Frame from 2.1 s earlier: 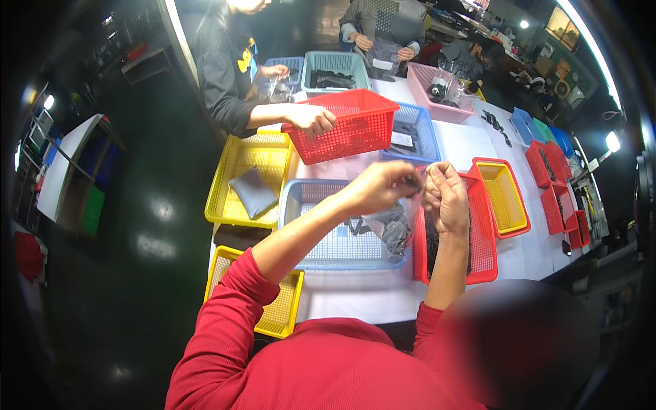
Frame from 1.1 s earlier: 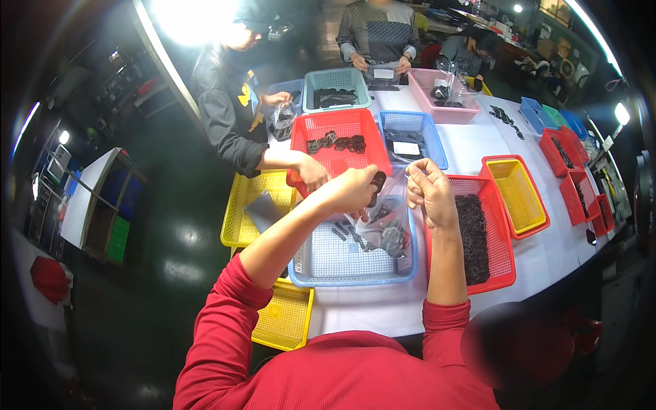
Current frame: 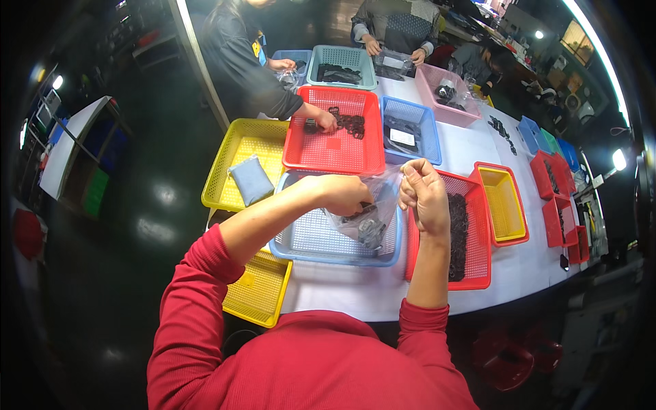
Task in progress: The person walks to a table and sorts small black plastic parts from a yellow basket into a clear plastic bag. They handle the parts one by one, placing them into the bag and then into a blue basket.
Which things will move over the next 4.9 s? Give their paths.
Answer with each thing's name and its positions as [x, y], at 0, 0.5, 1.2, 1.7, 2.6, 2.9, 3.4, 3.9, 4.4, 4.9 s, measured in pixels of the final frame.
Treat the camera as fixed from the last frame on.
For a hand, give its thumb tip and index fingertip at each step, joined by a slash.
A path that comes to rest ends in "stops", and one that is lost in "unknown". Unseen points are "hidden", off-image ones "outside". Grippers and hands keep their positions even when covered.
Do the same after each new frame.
clear plastic bag of black parts with white label: [369, 215] [367, 222] [418, 136] [421, 121] [391, 148] [341, 217] [330, 230] [333, 229] [329, 234] [329, 224]
small black plastic part: [365, 206] [388, 185] hidden hidden hidden [387, 166] hidden hidden hidden hidden
left hand: [361, 211]/[364, 207] [371, 189]/[385, 176] [536, 5]/outside unknown
right hand: [408, 166]/[405, 171] [443, 141]/[437, 143] [498, 30]/[497, 30] [504, 10]/[486, 0] [465, 22]/[459, 25] [374, 142]/[370, 145] [342, 189]/[345, 185] [342, 224]/[333, 214] [333, 218]/[332, 214] [332, 203]/[332, 200]

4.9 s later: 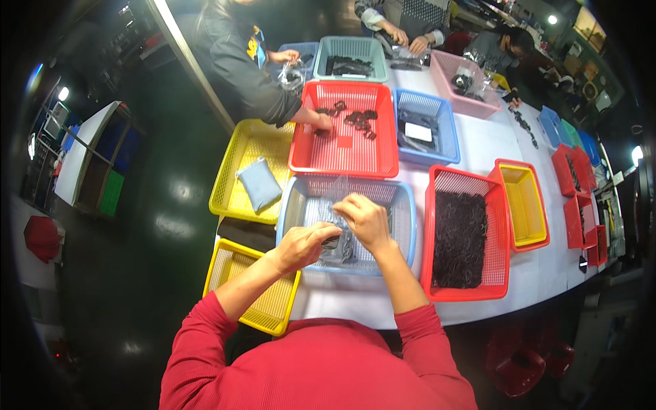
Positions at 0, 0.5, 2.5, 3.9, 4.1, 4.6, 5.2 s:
clear plastic bag of black parts with white label: [335, 238] [333, 246] [480, 64] [464, 81] [464, 81] hidden hidden
small blue basket holding a labeled bag: [425, 127] [425, 127] [425, 127] [421, 126] [425, 129] [452, 125] [447, 201]
left hand: [318, 244]/[336, 231] [340, 225]/[341, 219] [386, 104]/[398, 94] [337, 219]/[346, 208] [327, 242]/[333, 232] [270, 296]/[272, 290] [224, 302]/[222, 294]
right hand: [340, 214]/[339, 210] [367, 229]/[363, 226] [491, 40]/[492, 41] [448, 150]/[456, 150] [448, 153]/[451, 155] [489, 147]/[490, 144] [517, 239]/[517, 229]

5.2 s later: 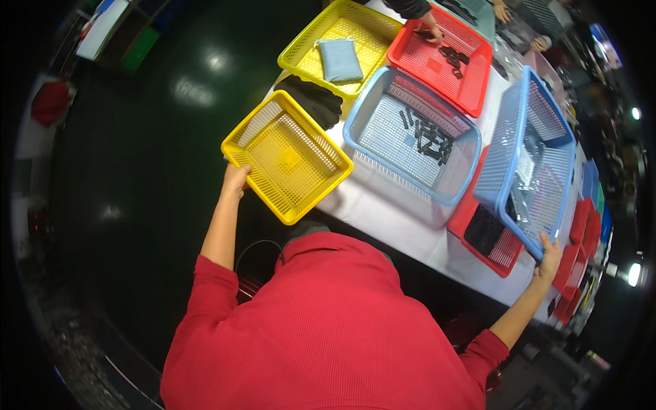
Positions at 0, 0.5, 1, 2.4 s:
small blue basket holding a labeled bag: [528, 164] [464, 249] [310, 184] [303, 168]
small empty yellow basket: [286, 157] [280, 72] [173, 84] [328, 65]
left hand: [249, 164]/[247, 156] [231, 92]/[236, 84] [149, 128]/[152, 122] [266, 84]/[270, 74]
right hand: [544, 236]/[546, 228] [465, 322]/[472, 316] [380, 213]/[382, 199] [329, 198]/[345, 189]

